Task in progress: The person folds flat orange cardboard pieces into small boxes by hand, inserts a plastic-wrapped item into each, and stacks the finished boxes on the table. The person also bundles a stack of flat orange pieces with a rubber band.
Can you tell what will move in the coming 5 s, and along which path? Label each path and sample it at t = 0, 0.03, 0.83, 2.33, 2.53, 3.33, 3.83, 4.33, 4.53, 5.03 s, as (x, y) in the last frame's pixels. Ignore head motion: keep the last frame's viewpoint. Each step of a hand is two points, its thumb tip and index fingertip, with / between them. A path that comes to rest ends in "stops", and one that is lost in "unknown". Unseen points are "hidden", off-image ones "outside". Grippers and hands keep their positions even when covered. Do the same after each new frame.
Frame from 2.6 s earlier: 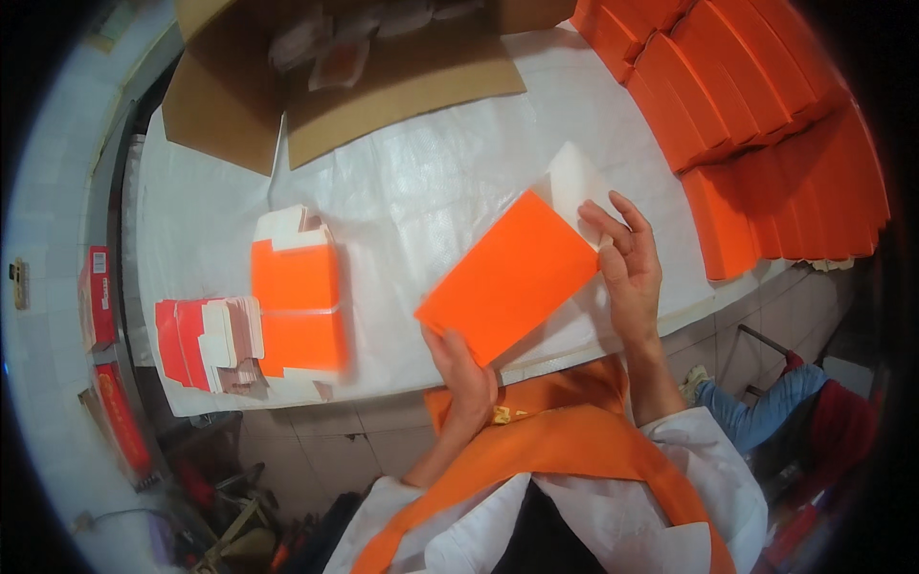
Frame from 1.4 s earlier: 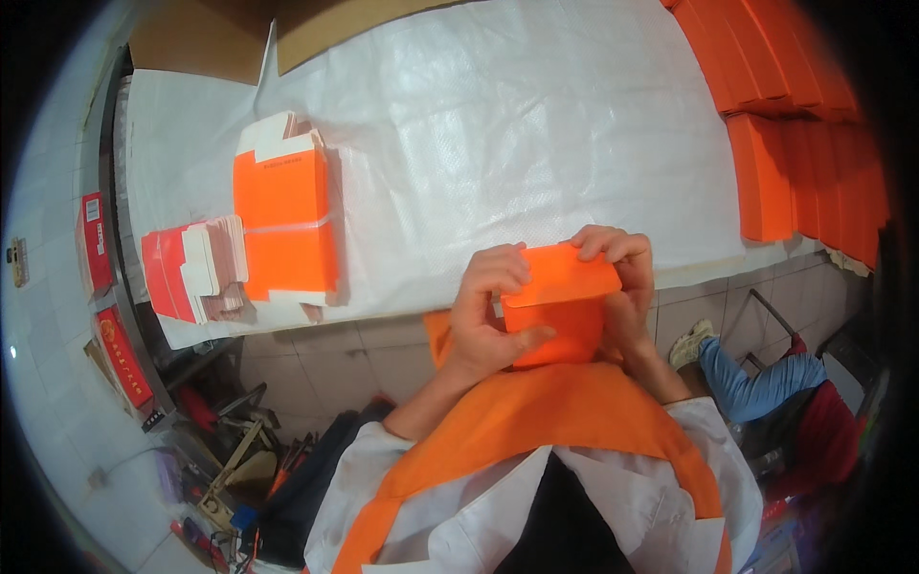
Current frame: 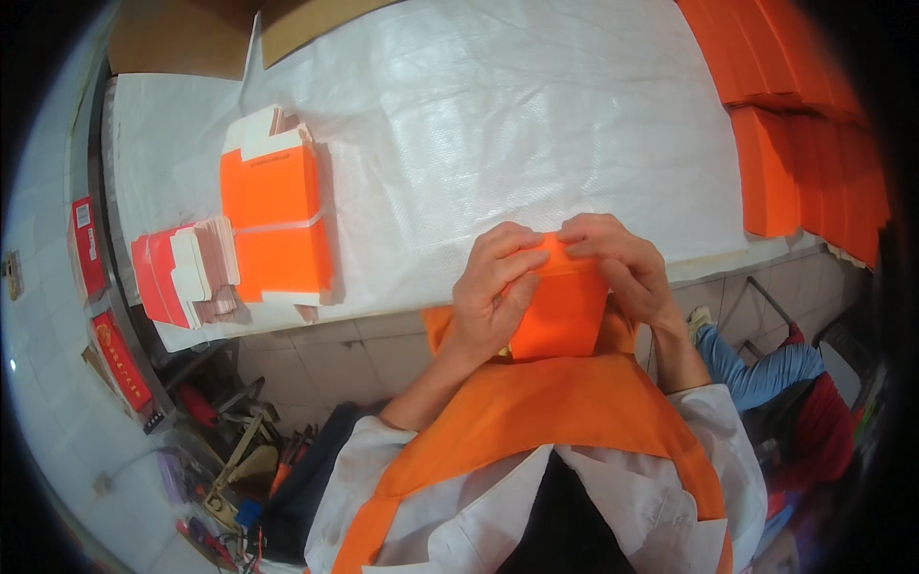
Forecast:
orange cardboard box: (557, 294) (558, 295) (769, 214) hidden hidden (793, 187) stops
stack of flat orange box blanks: (274, 220) (274, 220) (274, 220) (274, 220) (287, 211) (484, 154) stops
thin pale binding band: (276, 227) (276, 227) (276, 227) (276, 227) (283, 213) (475, 157) (472, 167) (447, 184) (447, 179) (455, 176)
left hand: (532, 272)/(540, 257) (534, 273)/(540, 259) (529, 198)/(550, 182) (255, 283)/(257, 281) (264, 272)/(267, 263) (460, 264)/(442, 237) (457, 209)/(444, 186) (451, 199)/(441, 182) (450, 192)/(442, 184) (439, 188)/(435, 187)
right hand: (594, 267)/(574, 256) (594, 271)/(573, 259) (801, 289)/(796, 262) (389, 219)/(384, 206) (338, 205)/(349, 189) (553, 123)/(543, 102) (516, 177)/(500, 150) (465, 174)/(464, 164) (464, 173)/(463, 163) (480, 169)/(467, 165)

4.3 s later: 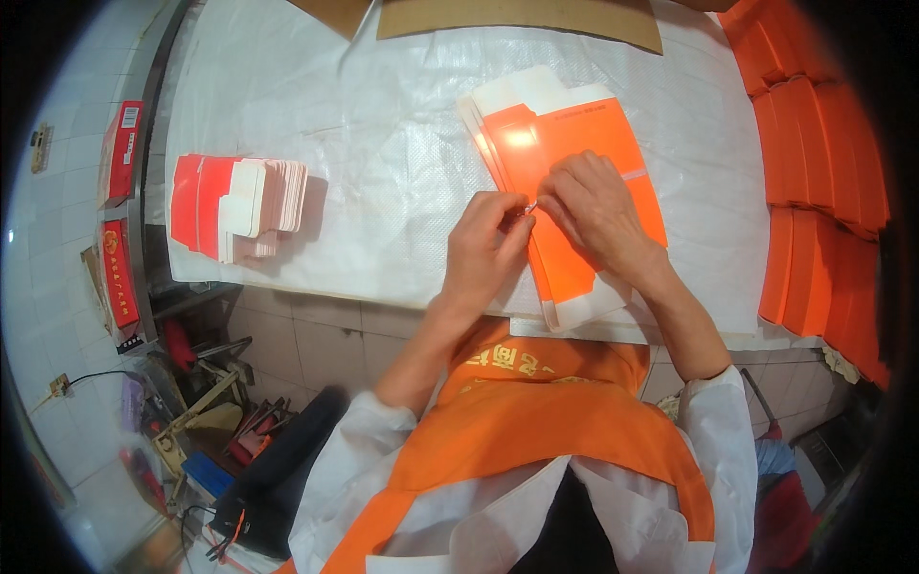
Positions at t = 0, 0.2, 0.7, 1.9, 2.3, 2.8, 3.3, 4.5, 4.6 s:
stack of flat orange box blanks: (570, 191) (570, 191) (570, 191) (570, 191) (571, 199) (570, 200) (553, 210) (555, 217) (554, 219)
thin pale binding band: (536, 205) (537, 201) (545, 200) (543, 222) (576, 199) (579, 198) (565, 215) (580, 252) (578, 254)
left hand: (527, 219)/(523, 202) (528, 213)/(524, 204) (519, 207)/(519, 204) (530, 229)/(529, 214) (528, 253)/(515, 206) (530, 272)/(515, 224) (541, 300)/(516, 246) (533, 319)/(514, 270) (540, 329)/(517, 272)
right hand: (549, 201)/(552, 193) (548, 200)/(552, 191) (562, 201)/(554, 194) (566, 222)/(563, 215) (654, 180)/(633, 164) (653, 185)/(638, 166) (641, 200)/(627, 182) (643, 297)/(632, 221) (645, 300)/(632, 223)

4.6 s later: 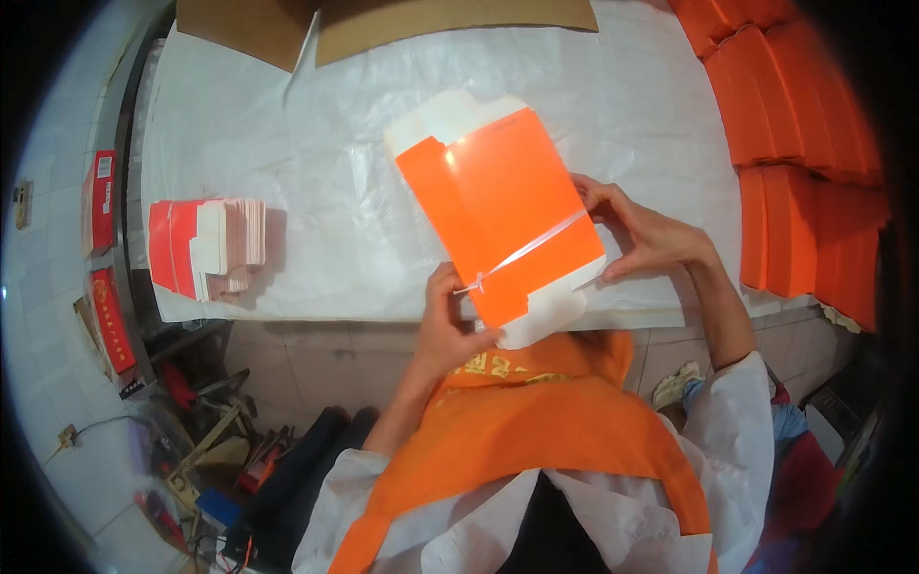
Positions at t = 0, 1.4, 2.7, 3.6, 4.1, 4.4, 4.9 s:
stack of flat orange box blanks: (500, 218) (488, 207) (475, 208) (535, 207) stops
thin pale binding band: (526, 250) (588, 257) hidden hidden hidden hidden hidden
orange cardboard box: hidden hidden (482, 195) (499, 167) (508, 176) (583, 223) (557, 227)
left hand: (503, 330)/(473, 276) (520, 335)/(513, 322) (476, 237)/(446, 200) (485, 179)/(484, 157) (461, 201)/(488, 176) (528, 228)/(538, 211) (551, 270)/(533, 239)
right hand: (605, 286)/(581, 209) (596, 265)/(607, 247) (571, 213)/(568, 178) (567, 254)/(559, 218) (628, 264)/(593, 244) (640, 300)/(596, 273) (553, 327)/(528, 318)

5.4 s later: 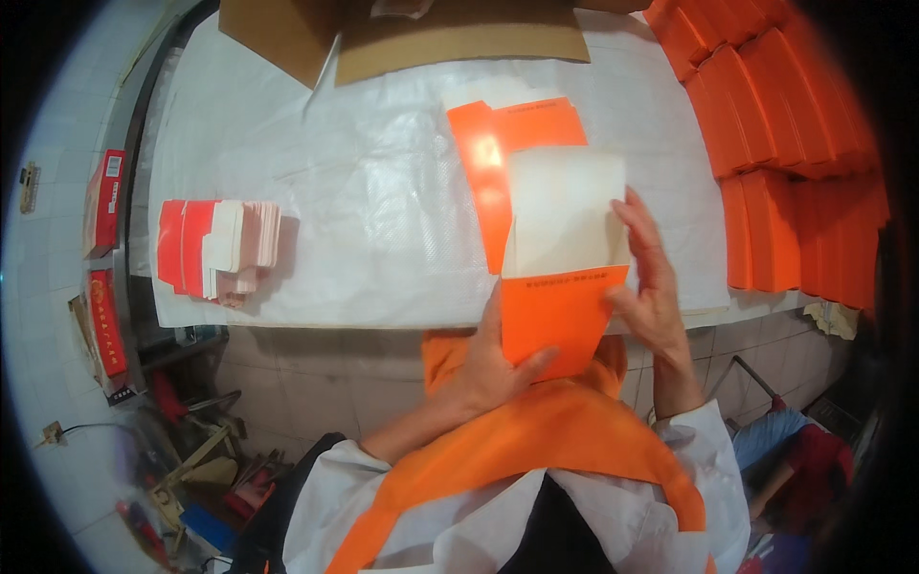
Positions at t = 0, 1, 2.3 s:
orange cardboard box: (563, 294) (548, 333) (552, 345)
left hand: (554, 348)/(517, 271) (542, 342)/(519, 307) (539, 335)/(545, 298)
right hand: (611, 286)/(623, 214) (575, 318)/(580, 287) (598, 308)/(574, 297)

